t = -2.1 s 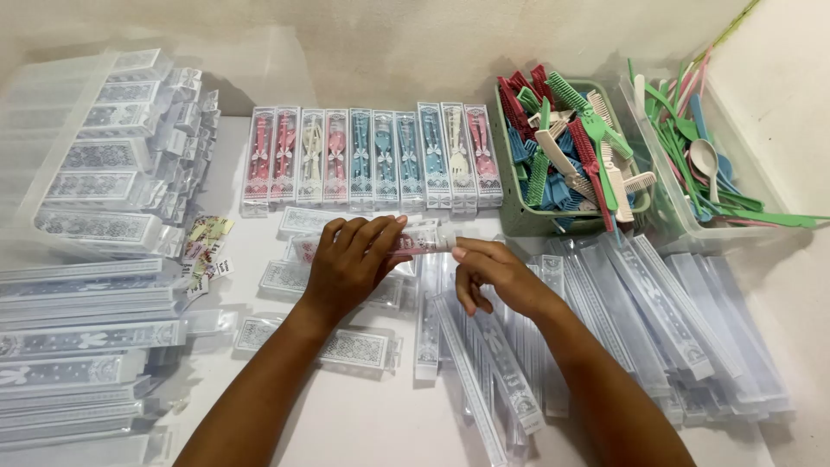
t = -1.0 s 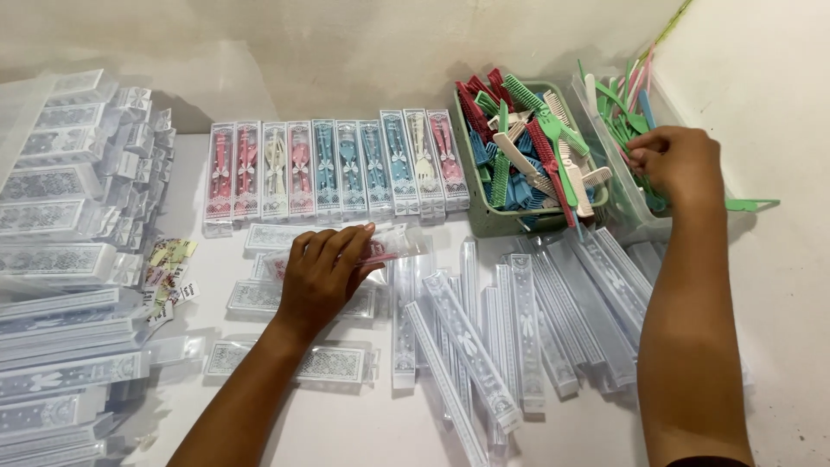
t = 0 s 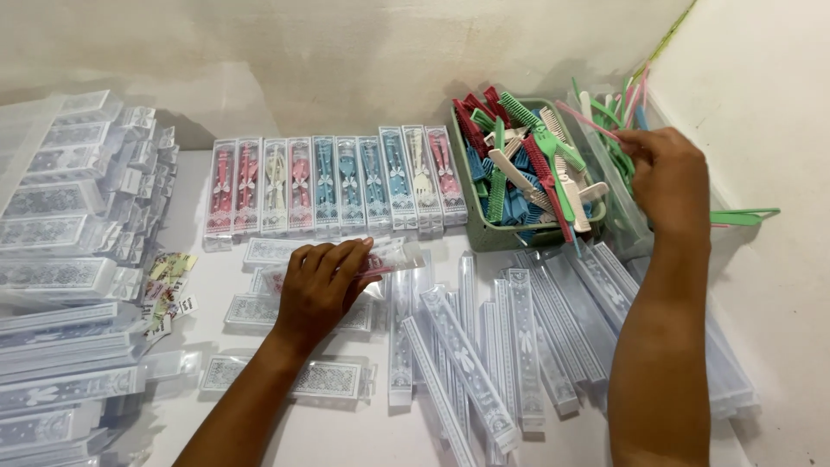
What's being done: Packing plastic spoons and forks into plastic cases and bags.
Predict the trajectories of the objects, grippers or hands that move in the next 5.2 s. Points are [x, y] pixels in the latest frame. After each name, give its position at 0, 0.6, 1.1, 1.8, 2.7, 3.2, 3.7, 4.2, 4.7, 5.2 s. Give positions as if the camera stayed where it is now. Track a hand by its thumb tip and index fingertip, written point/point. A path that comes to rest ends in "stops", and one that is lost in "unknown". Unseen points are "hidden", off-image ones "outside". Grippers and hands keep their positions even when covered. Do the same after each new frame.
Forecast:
clear patterned case with pink cutlery: [345, 266] [340, 266] [339, 267] [339, 267] [339, 264] [331, 268] [332, 267] [331, 275] [329, 271] [366, 233]
thin pink plastic chopsticks: [607, 131] [500, 222] [475, 239] [416, 256] hidden hidden hidden hidden hidden hidden
left hand: [377, 278]/[366, 239] [374, 276]/[360, 243] [376, 280]/[361, 242] [380, 284]/[365, 240] [378, 277]/[366, 236] [378, 279]/[367, 239] [375, 278]/[358, 235] [381, 292]/[364, 243] [379, 283]/[369, 247] [350, 255]/[340, 239]
right hand: [629, 151]/[620, 141] [548, 222]/[521, 208] [487, 244]/[471, 232] [450, 250]/[443, 236] [431, 277]/[426, 273] [421, 266]/[411, 277] [431, 256]/[419, 257] [416, 274]/[417, 255] [420, 267]/[412, 235] [437, 248]/[432, 236]

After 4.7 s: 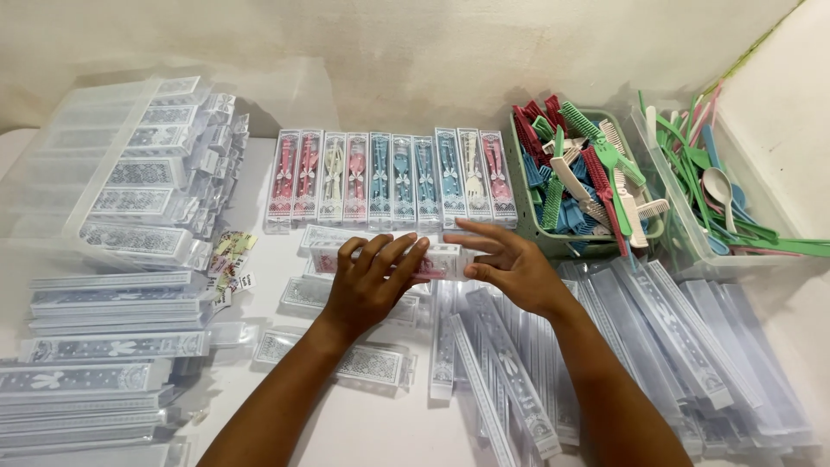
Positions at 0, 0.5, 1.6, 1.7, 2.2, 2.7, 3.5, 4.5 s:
clear patterned case with pink cutlery: [386, 261] [423, 228] [422, 193] [422, 180] [428, 168] [431, 173] stops
clear patterned cutlery case: [357, 240] [357, 240] [357, 240] [357, 240] [357, 240] [357, 240] [366, 249] [370, 252]
left hand: [427, 279]/[423, 242] [403, 248]/[394, 232] [426, 252]/[424, 221] [429, 233]/[426, 204] [434, 227]/[428, 197] [436, 231]/[429, 187] [363, 260]/[397, 235] [395, 267]/[406, 242]
right hand: [469, 266]/[463, 234] [485, 250]/[480, 238] [457, 268]/[450, 241] [468, 258]/[463, 236] [478, 256]/[476, 234] [473, 328]/[461, 289] [475, 270]/[472, 254] [474, 269]/[468, 259]

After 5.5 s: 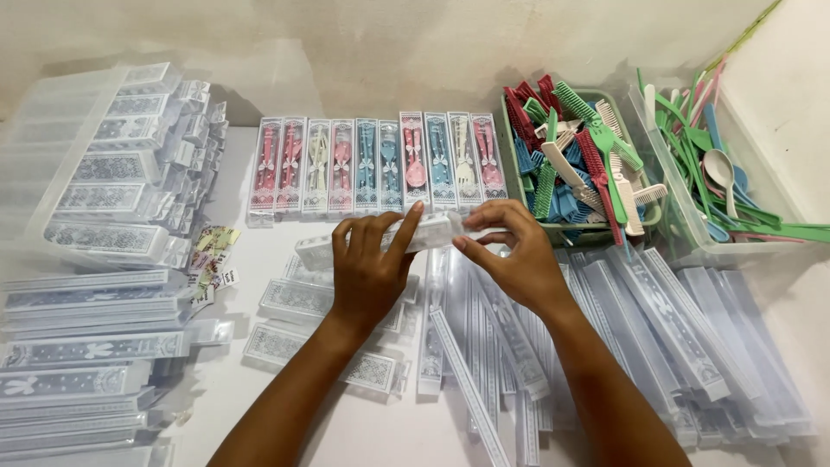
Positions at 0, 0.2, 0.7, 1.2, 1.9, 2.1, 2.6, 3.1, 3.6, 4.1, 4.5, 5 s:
clear patterned cutlery case: [379, 240] [376, 246] [372, 249] [373, 248] [382, 256] [378, 250] [378, 253] [373, 254] [376, 245] [379, 246] stops
left hand: [417, 243]/[417, 203] [409, 250]/[409, 213] [409, 252]/[412, 224] [408, 251]/[415, 225] [416, 256]/[432, 236] [412, 252]/[427, 230] [411, 249]/[423, 227] [424, 255]/[412, 224] [403, 243]/[402, 245] [426, 252]/[408, 218] [421, 251]/[410, 221] [416, 254]/[410, 226]
right hand: [460, 244]/[471, 227] [455, 247]/[466, 239] [452, 249]/[449, 243] [451, 248]/[453, 246] [457, 243]/[459, 248] [456, 239]/[464, 243] [452, 238]/[460, 234] [449, 254]/[451, 239] [455, 256]/[451, 244] [457, 253]/[457, 245] [531, 202]/[529, 187] [686, 147]/[678, 153]

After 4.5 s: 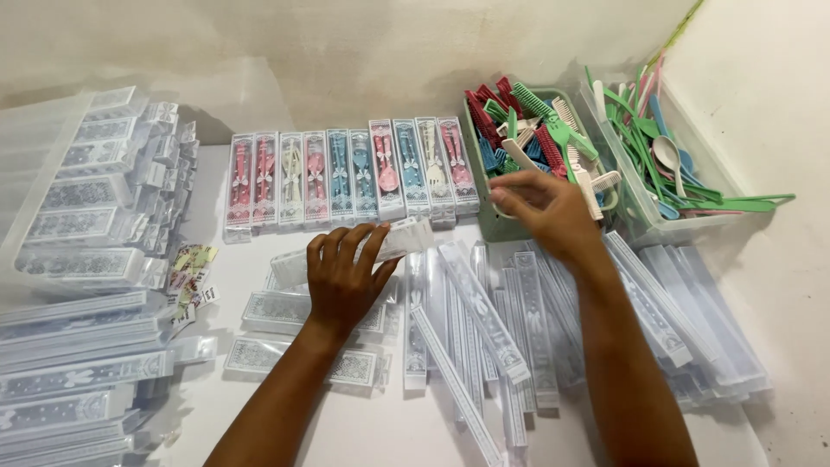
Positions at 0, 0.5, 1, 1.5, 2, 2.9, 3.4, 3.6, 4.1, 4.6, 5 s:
green plastic fork: hidden hidden hidden hidden [676, 129] [456, 231] [386, 246] [370, 249] [365, 257] stops
left hand: [395, 253]/[382, 224] [391, 257]/[383, 229] [394, 260]/[385, 230] [399, 262]/[387, 231] [402, 263]/[392, 227] [397, 252]/[383, 223] [399, 255]/[386, 223] [398, 256]/[390, 225] [406, 262]/[403, 232] [404, 261]/[408, 236] [407, 262]/[402, 230]
right hand: [498, 199]/[495, 184] [641, 139]/[635, 146] [620, 152]/[625, 157] [627, 150]/[633, 148] [697, 107]/[714, 93] [487, 216]/[494, 208] [444, 244]/[446, 236] [445, 238]/[441, 236] [444, 245]/[440, 248] [432, 265]/[438, 247] [434, 252]/[442, 243]

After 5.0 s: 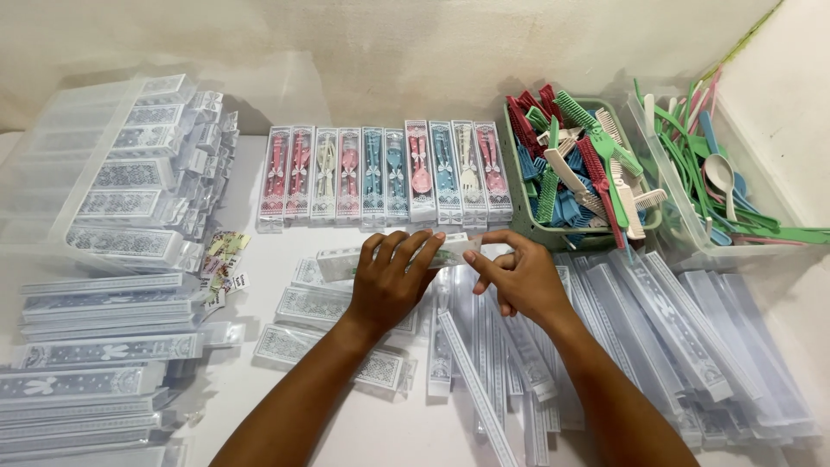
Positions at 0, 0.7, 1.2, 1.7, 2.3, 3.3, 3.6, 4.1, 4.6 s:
clear patterned cutlery case: [394, 256] [404, 258] [422, 232] [426, 238] [409, 245] [406, 249] [408, 250] [406, 246] [400, 243]
green plastic fork: [399, 259] [407, 260] [420, 235] [420, 242] [410, 249] [409, 252] [408, 252] [407, 247] [400, 244]
green plastic spoon: hidden hidden hidden hidden hidden [734, 148] [683, 144] [548, 200] [540, 207]
left hand: [440, 264]/[438, 233] [448, 283]/[443, 223] [439, 260]/[424, 211] [450, 263]/[437, 210] [436, 258]/[428, 217] [434, 258]/[430, 224] [435, 264]/[434, 226] [437, 259]/[423, 219] [430, 255]/[416, 215]
right hand: [468, 257]/[475, 247] [469, 256]/[459, 246] [491, 241]/[473, 232] [504, 254]/[492, 226] [695, 130]/[693, 113] [772, 118]/[782, 104] [749, 162]/[783, 160] [598, 180]/[603, 161] [587, 190]/[593, 169]

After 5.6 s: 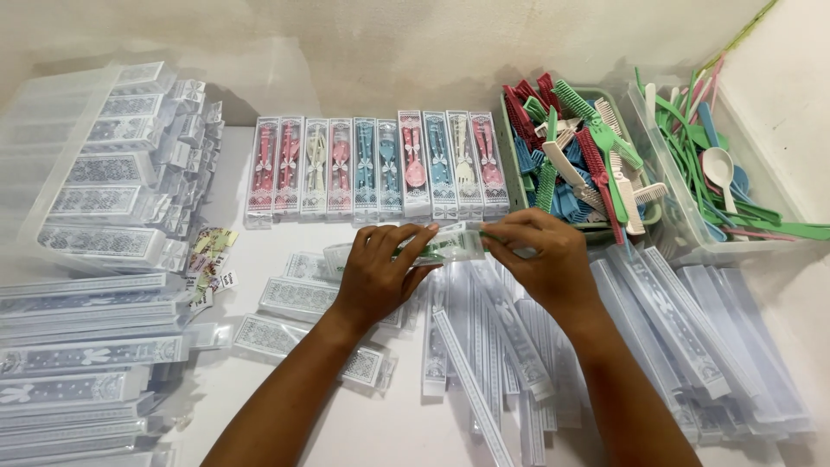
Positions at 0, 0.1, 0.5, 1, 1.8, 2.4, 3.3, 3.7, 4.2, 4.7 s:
green plastic spoon: [421, 246] [414, 249] [404, 255] [395, 251] [397, 248] [397, 251] [397, 253] [399, 253] [398, 250] [398, 244]
thin green plastic chopsticks: hidden hidden hidden hidden hidden hidden hidden hidden [713, 111] [551, 232]
right hand: [487, 242]/[485, 222] [487, 243]/[479, 223] [472, 249]/[475, 211] [475, 249]/[474, 210] [593, 179]/[593, 167] [675, 166]/[680, 155] [690, 185]/[695, 169] [691, 190]/[698, 180] [710, 121]/[709, 104] [563, 247]/[549, 224]

